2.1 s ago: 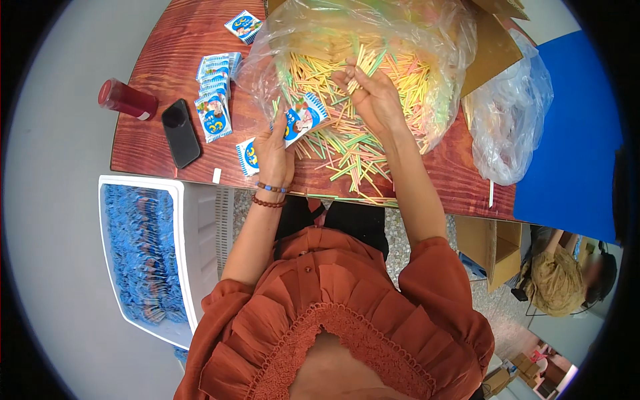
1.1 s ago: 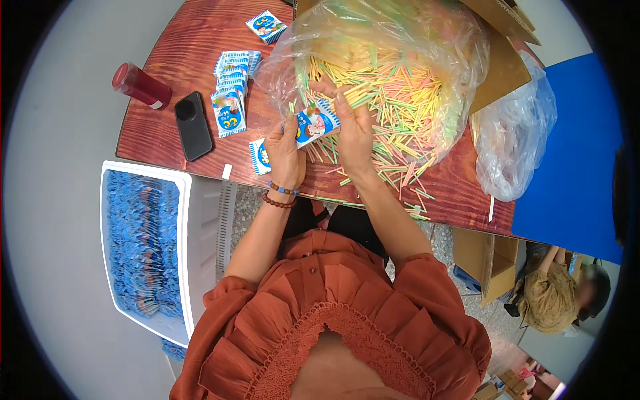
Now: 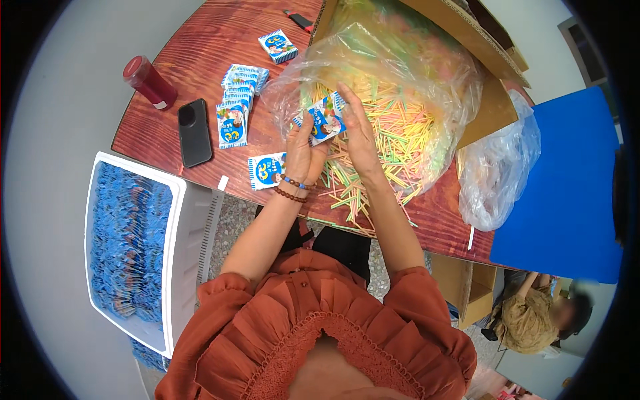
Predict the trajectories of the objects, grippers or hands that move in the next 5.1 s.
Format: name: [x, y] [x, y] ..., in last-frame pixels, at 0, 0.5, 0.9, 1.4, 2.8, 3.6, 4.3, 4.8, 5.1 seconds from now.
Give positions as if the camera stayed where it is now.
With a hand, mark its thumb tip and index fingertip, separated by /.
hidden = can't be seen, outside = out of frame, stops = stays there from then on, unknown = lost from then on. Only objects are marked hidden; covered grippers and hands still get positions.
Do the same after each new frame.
blue and white candy packet: [324, 117] [297, 115] [253, 118] [226, 135] [232, 127] stops
blue and white candy packet: [273, 170] [273, 170] [273, 170] [273, 170] [279, 149] [300, 152] stops
left hand: [306, 113]/[317, 106] [285, 108]/[298, 97] [249, 122]/[247, 114] [218, 139]/[219, 131] [262, 150]/[258, 141] [280, 144]/[285, 144] [284, 147]/[292, 149] stops
right hand: [348, 106]/[340, 86] [316, 111]/[317, 101] [266, 114]/[263, 109] [235, 121]/[236, 116] [294, 140]/[297, 139] [326, 141]/[320, 145] [391, 120]/[388, 111] [389, 117]/[387, 108] [388, 107]/[388, 104]

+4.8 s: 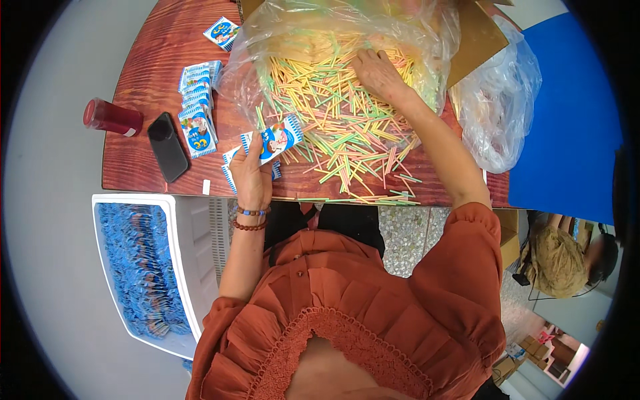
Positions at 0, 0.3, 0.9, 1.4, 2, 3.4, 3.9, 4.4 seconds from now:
blue and white candy packet: [273, 139] [269, 139] [278, 124] [271, 125] [262, 101] [199, 139] stops
blue and white candy packet: [233, 169] [233, 169] [233, 169] [233, 169] [233, 169] [239, 164] [230, 141] [257, 138]
bunch of colorful candy straws: hidden [359, 52] [334, 84] [305, 100] [255, 88] hidden hidden hidden
left hand: [253, 136]/[262, 135] [252, 135]/[260, 133] [257, 125]/[269, 122] [249, 125]/[262, 115] [241, 112]/[255, 93] [235, 154]/[223, 153] [228, 136]/[224, 134] [248, 131]/[247, 131]
right hand: [363, 71]/[358, 62] [358, 60]/[357, 57] [334, 74]/[317, 76] [295, 100]/[282, 85] [284, 71]/[261, 58] [292, 110]/[296, 101] [256, 125]/[258, 122] [275, 130]/[277, 131]

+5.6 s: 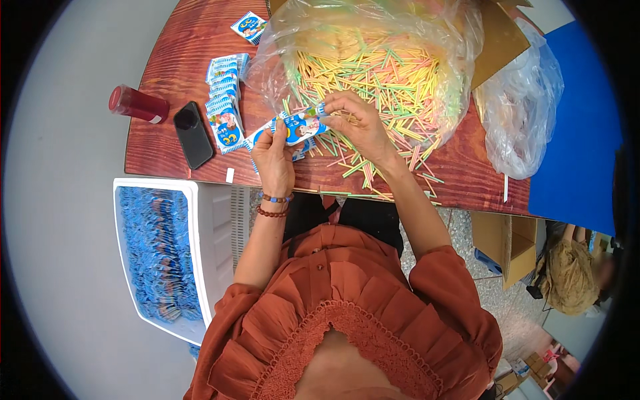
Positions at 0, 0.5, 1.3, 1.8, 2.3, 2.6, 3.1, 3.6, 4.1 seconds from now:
blue and white candy packet: [299, 127] [304, 133] [301, 135] [298, 137] [299, 133] [310, 117] [308, 117] [308, 116] [312, 108]
bunch of colorful candy straws: hidden hidden hidden hidden [418, 58] [380, 77] [356, 91] [347, 94] [339, 87]
left hand: [280, 124]/[287, 126] [280, 122]/[287, 127] [275, 127]/[286, 133] [273, 128]/[283, 132] [275, 125]/[285, 128] [287, 113]/[299, 117] [283, 111]/[297, 115] [283, 112]/[297, 117] [290, 105]/[304, 101]
right hand: [327, 122]/[326, 116] [316, 151]/[307, 136] [408, 77]/[405, 70] [409, 70]/[400, 58] [410, 52]/[405, 53] [390, 60]/[384, 61] [361, 76]/[353, 78] [347, 84]/[341, 83] [340, 85]/[328, 66]

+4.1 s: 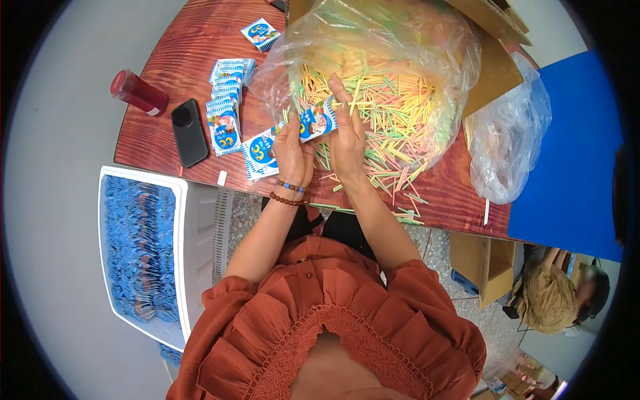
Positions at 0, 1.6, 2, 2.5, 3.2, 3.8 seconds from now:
blue and white candy packet: [313, 121] [223, 136] stops
blue and white candy packet: [265, 149] [265, 149] [273, 146] [280, 141] [291, 136] [306, 141]
left hand: [292, 116]/[305, 113] [243, 157]/[232, 151] [257, 149]/[249, 150] [271, 136]/[270, 132] [270, 130]/[277, 129] [281, 133]/[291, 138]
right hand: [344, 102]/[333, 83] [257, 108]/[257, 93] [288, 135]/[291, 123] [296, 138]/[295, 137] [324, 125]/[319, 125] [337, 143]/[331, 138]

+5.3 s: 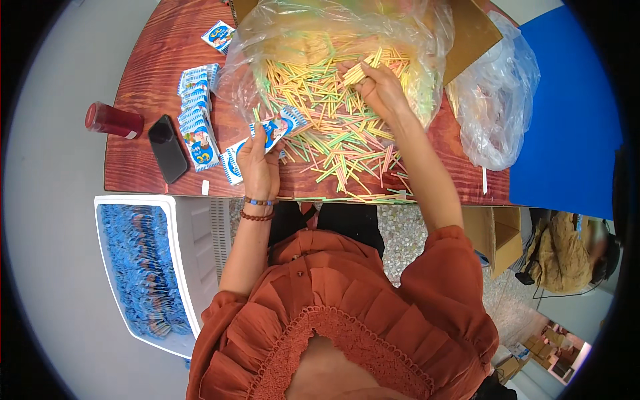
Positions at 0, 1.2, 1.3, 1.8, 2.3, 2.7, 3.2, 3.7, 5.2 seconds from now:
blue and white candy packet: [280, 127] [284, 125] [284, 125] [285, 126] [284, 114] [286, 106] [287, 103] [260, 101] [198, 155]
blue and white candy packet: [235, 161] [235, 161] [235, 161] [235, 161] [235, 161] [235, 161] [235, 161] [235, 161] [254, 156]
bunch of colorful candy straws: [361, 70] [337, 101] [333, 106] [329, 117] [320, 94] [307, 86] [305, 87] hidden hidden
left hand: [256, 128]/[269, 130] [260, 124]/[274, 125] [261, 124]/[274, 125] [265, 122]/[276, 122] [265, 114]/[276, 109] [267, 107]/[278, 97] [264, 106]/[277, 95] [251, 108]/[252, 100] [247, 160]/[233, 158]
right hand: [363, 63]/[354, 63] [335, 96]/[331, 89] [331, 101]/[327, 94] [321, 112]/[321, 103] [312, 96]/[296, 86] [308, 84]/[294, 74] [316, 70]/[300, 59] [325, 81]/[334, 61] [259, 141]/[264, 131]

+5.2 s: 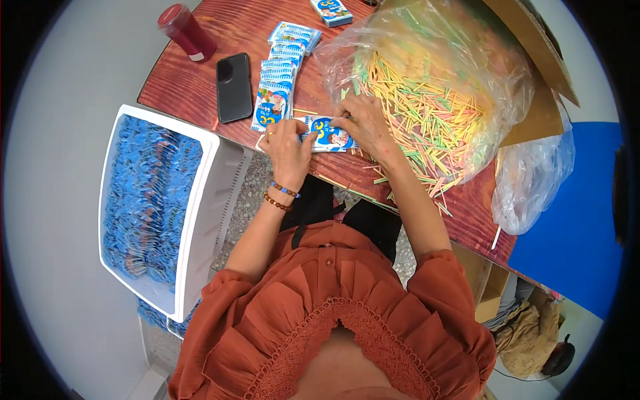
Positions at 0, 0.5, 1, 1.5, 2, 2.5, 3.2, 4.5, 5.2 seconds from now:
blue and white candy packet: [326, 134] [324, 123] [345, 130] [348, 126] [352, 123] [357, 122] [360, 125] [351, 121] [352, 122]
left hand: [316, 135]/[303, 127] [317, 117]/[305, 106] [331, 116]/[334, 113] [334, 117]/[327, 115] [342, 113]/[342, 110] [343, 112]/[346, 110] [336, 108]/[346, 117] stops
right hand: [336, 123]/[344, 115] [339, 107]/[339, 104] [357, 127]/[354, 129] [368, 115]/[367, 110] [364, 120]/[365, 127] [371, 120]/[367, 123] [376, 142]/[372, 136] [443, 104]/[443, 97] [443, 99]/[442, 90]

